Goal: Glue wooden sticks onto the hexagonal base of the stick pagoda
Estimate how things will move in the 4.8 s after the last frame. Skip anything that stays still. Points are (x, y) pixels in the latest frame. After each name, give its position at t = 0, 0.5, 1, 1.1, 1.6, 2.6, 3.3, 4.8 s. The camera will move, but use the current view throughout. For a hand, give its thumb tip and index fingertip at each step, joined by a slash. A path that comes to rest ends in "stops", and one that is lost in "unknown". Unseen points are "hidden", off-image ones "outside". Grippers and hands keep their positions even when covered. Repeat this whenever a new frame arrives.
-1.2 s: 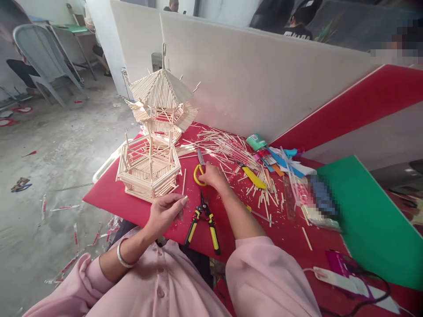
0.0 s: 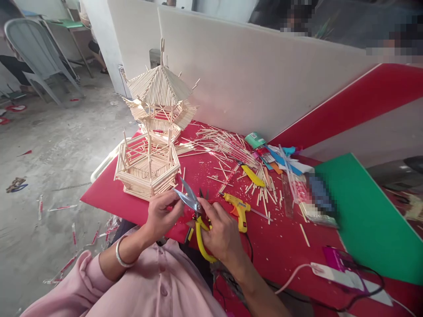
yellow and red handled scissors: (199, 217) (200, 216) (200, 216) (199, 218) (198, 219) (165, 163) stops
short wooden stick piece: (179, 195) (181, 196) (181, 196) (181, 197) (178, 198) (152, 199) (151, 186) (150, 182)
left hand: (182, 197)/(183, 211) (187, 199)/(189, 210) (185, 198)/(188, 209) (184, 199)/(187, 211) (182, 200)/(184, 211) (145, 200)/(155, 201) (137, 180)/(143, 171) (143, 178)/(154, 162)
right hand: (196, 217)/(198, 197) (200, 218)/(199, 202) (198, 218)/(200, 200) (198, 218)/(199, 201) (194, 219)/(197, 202) (162, 204)/(156, 200) (155, 185)/(153, 183) (152, 182)/(154, 187)

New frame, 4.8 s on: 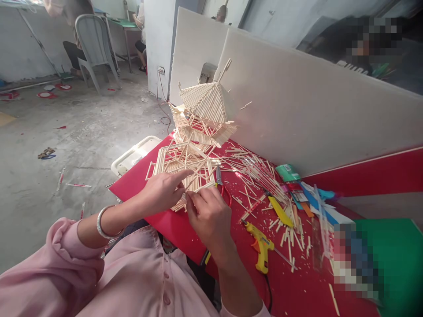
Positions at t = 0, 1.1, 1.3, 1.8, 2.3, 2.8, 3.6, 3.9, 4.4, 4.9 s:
left hand: (179, 187)/(192, 173) (181, 188)/(192, 175) (181, 189)/(191, 176) (180, 189)/(190, 178) (180, 188)/(190, 178) (181, 188)/(191, 179) (181, 190)/(190, 182) stops

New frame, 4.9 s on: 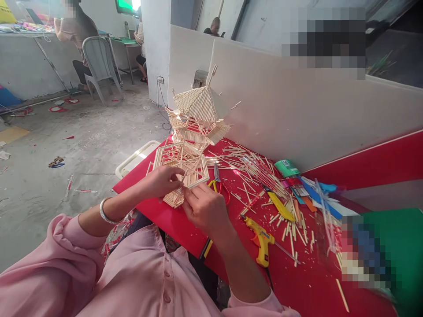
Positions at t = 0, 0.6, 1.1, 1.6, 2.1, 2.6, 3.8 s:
yellow hot glue gun: (262, 238) (262, 238) (261, 236) (275, 235) (242, 206) (228, 196) (219, 193)
left hand: (180, 183)/(185, 178) (182, 183)/(185, 179) (171, 183)/(180, 178) (165, 190)/(173, 185) (173, 205)/(184, 198) (170, 196)/(168, 197) (173, 190)/(183, 183)
right hand: (186, 194)/(184, 194) (187, 196)/(184, 189) (260, 252)/(266, 250) (265, 250)/(275, 249) (237, 217)/(234, 213) (211, 199)/(229, 196) (212, 195)/(223, 189)

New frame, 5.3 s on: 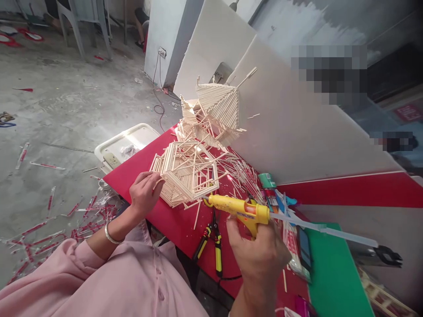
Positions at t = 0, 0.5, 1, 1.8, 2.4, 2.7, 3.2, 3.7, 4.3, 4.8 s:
yellow hot glue gun: (243, 212) (265, 225) (273, 218) (272, 214) (263, 212) (262, 212) (255, 212) (241, 205) (236, 203) (236, 206)
hexagonal wooden stick pagoda base: (185, 174) (191, 177) (197, 179) (195, 179) (194, 180) (193, 180) (188, 181) (188, 177) stops
left hand: (162, 180)/(163, 177) (178, 181)/(183, 182) (193, 190)/(199, 193) (190, 190)/(197, 192) (189, 190)/(195, 193) (187, 191)/(192, 193) (170, 192)/(174, 193) (163, 201)/(165, 203) (195, 210)/(202, 206) (196, 208)/(201, 204)
right hand: (236, 212)/(250, 215) (257, 222)/(275, 232) (279, 224)/(290, 228) (278, 220)/(288, 222) (273, 218)/(280, 216) (270, 219)/(278, 218) (259, 218)/(267, 216) (245, 211)/(251, 207) (243, 210)/(246, 208) (241, 212)/(247, 207)

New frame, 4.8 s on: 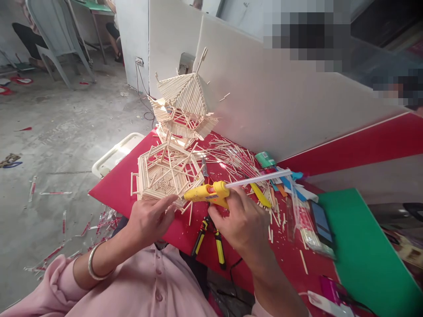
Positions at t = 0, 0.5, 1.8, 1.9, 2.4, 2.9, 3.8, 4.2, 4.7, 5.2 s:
yellow hot glue gun: (211, 194) (208, 196) (212, 197) (211, 197) (212, 197) (211, 197) (216, 194) (226, 197) (254, 226) (256, 242)
left hand: (170, 205)/(176, 199) (174, 209)/(186, 200) (171, 206)/(178, 199) (170, 206)/(178, 198) (172, 207)/(177, 198) (172, 207)/(177, 198) (170, 207)/(176, 197) (166, 211)/(174, 201) (174, 228)/(185, 225) (178, 234)/(170, 255)
right hand: (217, 198)/(221, 192) (215, 201)/(220, 196) (217, 202)/(223, 196) (216, 202)/(222, 196) (218, 202)/(224, 196) (217, 202)/(223, 194) (220, 200)/(225, 195) (215, 204)/(228, 199) (251, 237)/(253, 235) (263, 255)/(267, 251)

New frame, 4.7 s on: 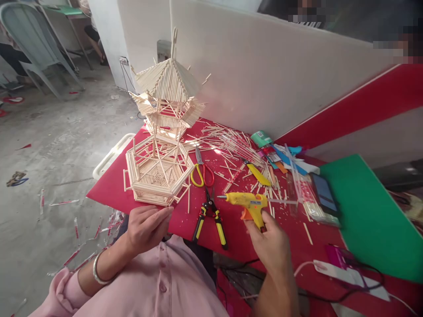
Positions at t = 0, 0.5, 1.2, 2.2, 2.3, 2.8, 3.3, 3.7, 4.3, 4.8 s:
yellow hot glue gun: (251, 204) (257, 220) (256, 226) stops
long thin wooden stick: (189, 197) (189, 197) (187, 198) (170, 206) (155, 200) (147, 189) (147, 186) stops
left hand: (166, 216)/(175, 211) (172, 221)/(165, 240) (163, 216)/(163, 220) (142, 213)/(153, 208) (132, 205)/(144, 202) (125, 190)/(129, 192) (126, 186)/(130, 188) (130, 181)/(132, 184) stops
right hand: (247, 215)/(250, 214) (264, 232)/(268, 228) (191, 204)/(191, 201) (177, 221)/(174, 218) (186, 210)/(184, 204) (178, 199)/(176, 186) (176, 197)/(172, 182) stops

